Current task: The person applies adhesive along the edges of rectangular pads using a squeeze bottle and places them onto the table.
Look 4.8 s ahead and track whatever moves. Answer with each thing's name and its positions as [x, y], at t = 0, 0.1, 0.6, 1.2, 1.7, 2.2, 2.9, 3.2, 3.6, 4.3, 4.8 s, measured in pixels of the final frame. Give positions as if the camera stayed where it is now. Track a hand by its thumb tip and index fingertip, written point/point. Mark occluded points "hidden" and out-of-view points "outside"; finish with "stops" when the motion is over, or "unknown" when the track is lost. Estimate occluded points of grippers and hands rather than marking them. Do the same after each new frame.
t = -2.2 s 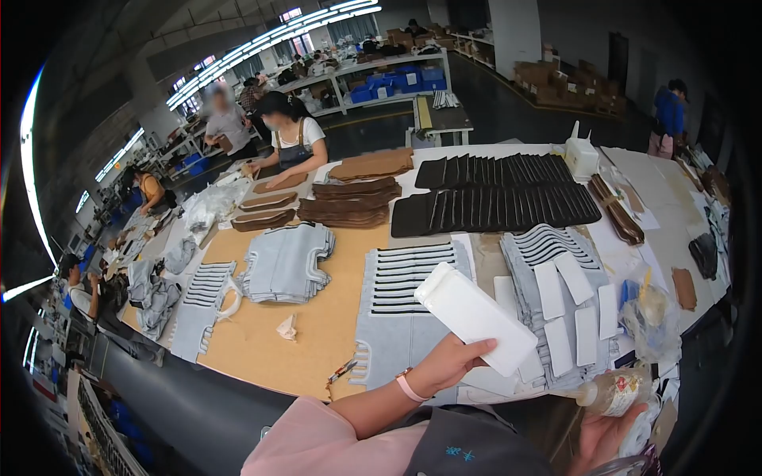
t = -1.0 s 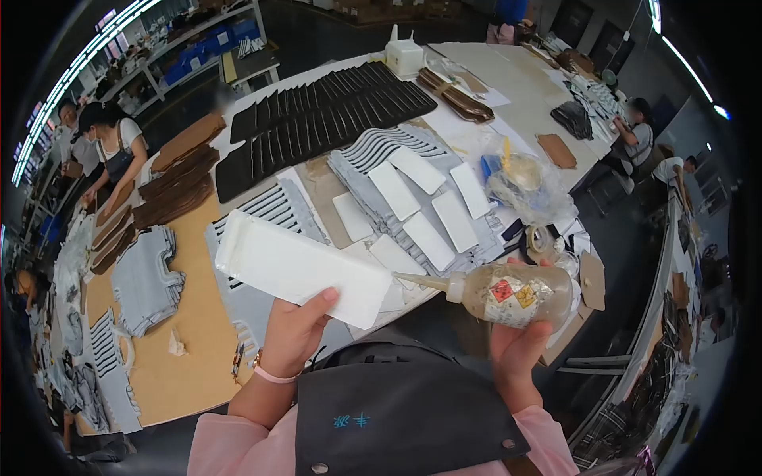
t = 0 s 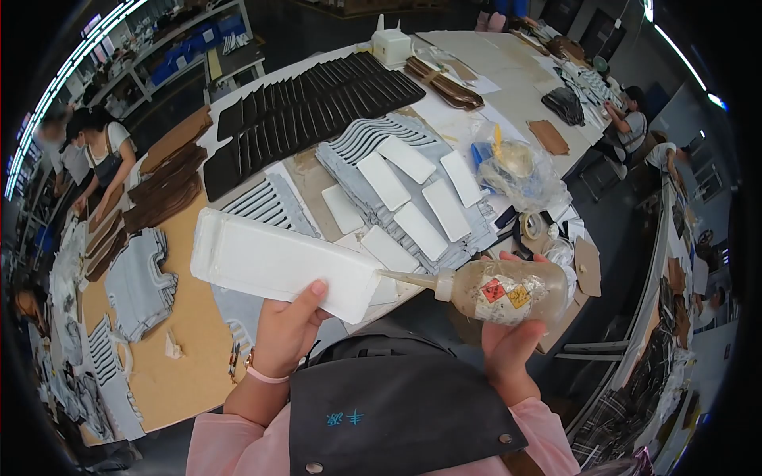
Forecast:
clear squeeze glue bottle: [505, 292] [500, 291] [510, 291] [499, 302] [476, 307] [473, 305] [517, 280] [517, 282] [517, 284] [504, 305] [497, 306]
left hand: [318, 281]/[323, 258] [318, 282]/[323, 257] [323, 282]/[329, 258] [323, 282]/[330, 257] [323, 281]/[336, 260] [312, 280]/[325, 259] [321, 288]/[328, 266] [322, 289]/[329, 268] [323, 291]/[329, 268] [333, 290]/[331, 266] [334, 286]/[333, 264]
right hand: [545, 331]/[535, 255] [543, 329]/[531, 254] [554, 330]/[543, 251] [542, 336]/[527, 262] [524, 333]/[507, 264] [525, 307]/[491, 264] [559, 308]/[543, 262] unknown

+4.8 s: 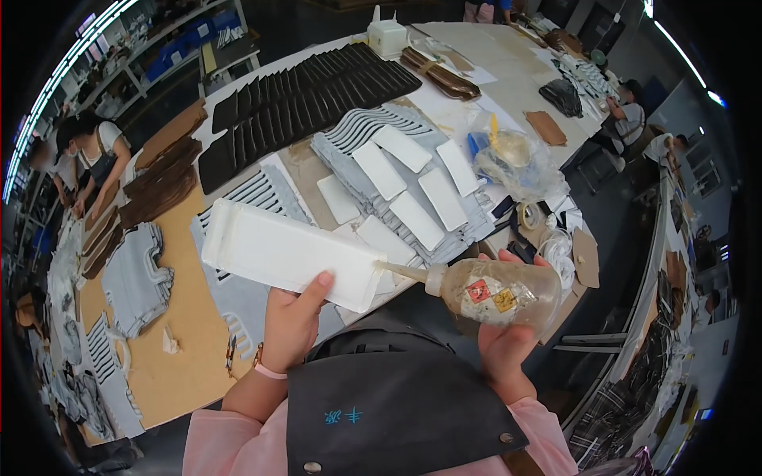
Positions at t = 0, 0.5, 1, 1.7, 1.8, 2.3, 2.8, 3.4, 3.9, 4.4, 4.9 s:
clear squeeze glue bottle: [495, 293] [473, 305] [529, 274] [525, 260] [523, 259] [525, 269] [527, 281] [520, 261] [470, 228] [511, 281] [492, 261]
white rectangular pad: [294, 255] [294, 248] [311, 203] [314, 209] [315, 208] [315, 209] [314, 203] [297, 161] [288, 110] [335, 137] [335, 143]
left hand: [326, 274]/[326, 251] [325, 266]/[325, 246] [314, 218]/[313, 219] [310, 222]/[305, 222] [310, 222]/[303, 221] [314, 228]/[307, 230] [309, 217]/[308, 217] [278, 165]/[282, 161] [266, 138]/[275, 132] [328, 149]/[328, 149] [320, 232]/[306, 227]
right hand: [531, 339]/[535, 253] [512, 337]/[507, 258] [563, 274]/[539, 257] [558, 260]/[537, 245] [557, 258]/[537, 243] [560, 268]/[538, 253] [562, 283]/[543, 266] [552, 258]/[532, 245] [504, 216]/[473, 209] [541, 279]/[520, 267] [524, 257]/[501, 249]

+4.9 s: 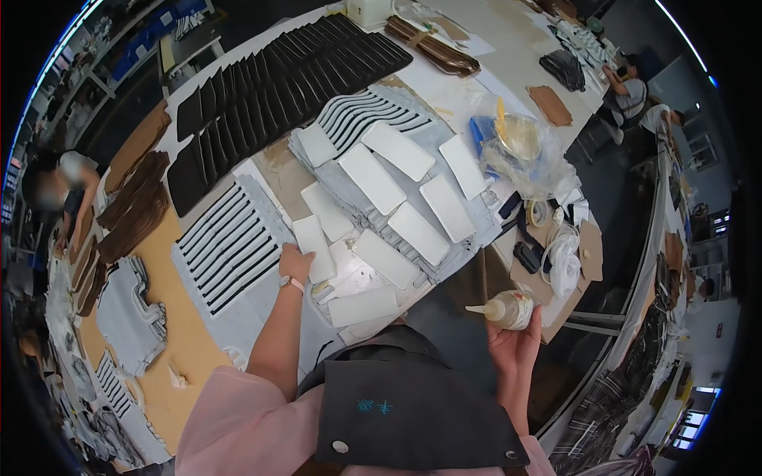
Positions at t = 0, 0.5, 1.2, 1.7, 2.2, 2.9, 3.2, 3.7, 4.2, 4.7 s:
clear squeeze glue bottle: [510, 309] [511, 321] [457, 337] [459, 344] [570, 399] [534, 457] [535, 453] [541, 445] [520, 449] [506, 453]
white rectangular pad: [314, 248] [318, 248] [334, 305] [396, 339] [337, 371] [322, 416] [318, 418] [321, 422] [321, 424] [312, 420]
left hand: [312, 254]/[295, 249] [316, 250]/[296, 247] [367, 330]/[369, 329] [385, 362]/[374, 347] [368, 392]/[370, 359] [355, 433]/[358, 396] [353, 434]/[355, 396] [352, 434]/[355, 395] [355, 434]/[360, 397] [350, 431]/[360, 400]
right hand: [543, 307]/[519, 295] [548, 318]/[526, 305] [501, 320]/[456, 315] [500, 330]/[462, 326] [597, 429]/[596, 374] outside/[590, 417] outside/[586, 413] outside/[577, 402] outside/[564, 406] outside/[551, 406]

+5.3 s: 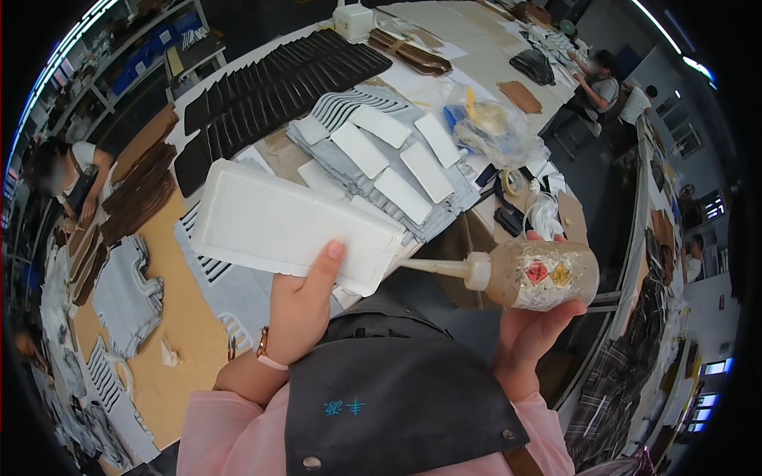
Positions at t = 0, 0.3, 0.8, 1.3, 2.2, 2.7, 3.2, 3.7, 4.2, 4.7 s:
clear squeeze glue bottle: [538, 275] [533, 284] [514, 289] [524, 255] [514, 243] [507, 250] [518, 264] [509, 256] [510, 266] [524, 279]
white rectangular pad: [296, 226] [303, 227] [305, 221] [272, 154] [312, 180] [313, 186] [307, 181] [320, 176] stops
white rectangular pad: hidden hidden hidden [355, 265] [355, 265] [355, 265] [355, 265] [355, 265] [363, 266] [372, 221]
left hand: [338, 248]/[338, 228] [343, 251]/[342, 229] [339, 240]/[348, 227] [289, 171]/[287, 166] [321, 190]/[320, 193] [308, 199]/[309, 202] [305, 194]/[306, 195] [323, 212]/[318, 214] [351, 265]/[349, 254] [377, 222]/[383, 212]
right hand: [587, 312]/[553, 239] [568, 339]/[575, 247] [555, 330]/[552, 247] [567, 263]/[536, 232] [549, 241]/[527, 229] [544, 248]/[520, 235] [552, 263]/[531, 251] [545, 254]/[522, 242] [547, 266]/[522, 252] [568, 294]/[541, 260]

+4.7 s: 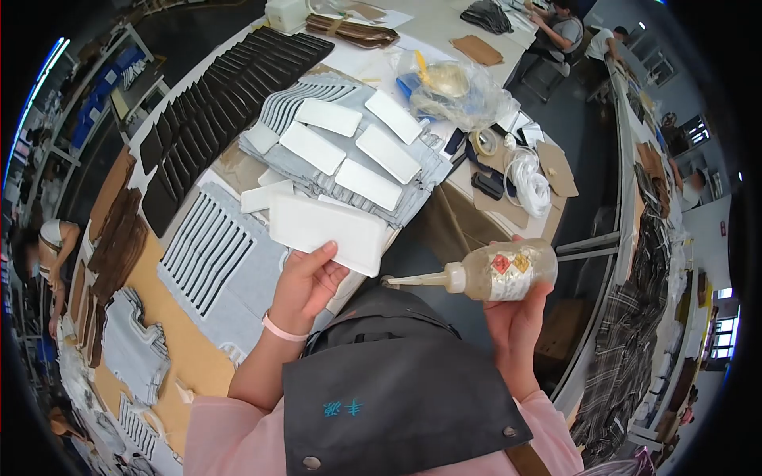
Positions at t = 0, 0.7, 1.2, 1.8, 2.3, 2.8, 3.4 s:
clear squeeze glue bottle: [505, 270] [533, 301] [518, 302] [537, 296] [533, 300] [538, 296] [523, 269]
white rectangular pad: [327, 233] [309, 248] [304, 253] [302, 256] [303, 258] [309, 262] [317, 246]
left hand: [327, 241]/[333, 226] [322, 271]/[332, 252] [318, 278]/[328, 258] [313, 280]/[326, 260] [315, 281]/[326, 264] [321, 290]/[334, 272] [333, 266]/[340, 251]
right hand: [557, 284]/[522, 243] [563, 362]/[575, 256] [560, 347]/[555, 255] [580, 349]/[573, 252] [577, 346]/[567, 255] [582, 333]/[557, 260] [567, 262]/[516, 239]

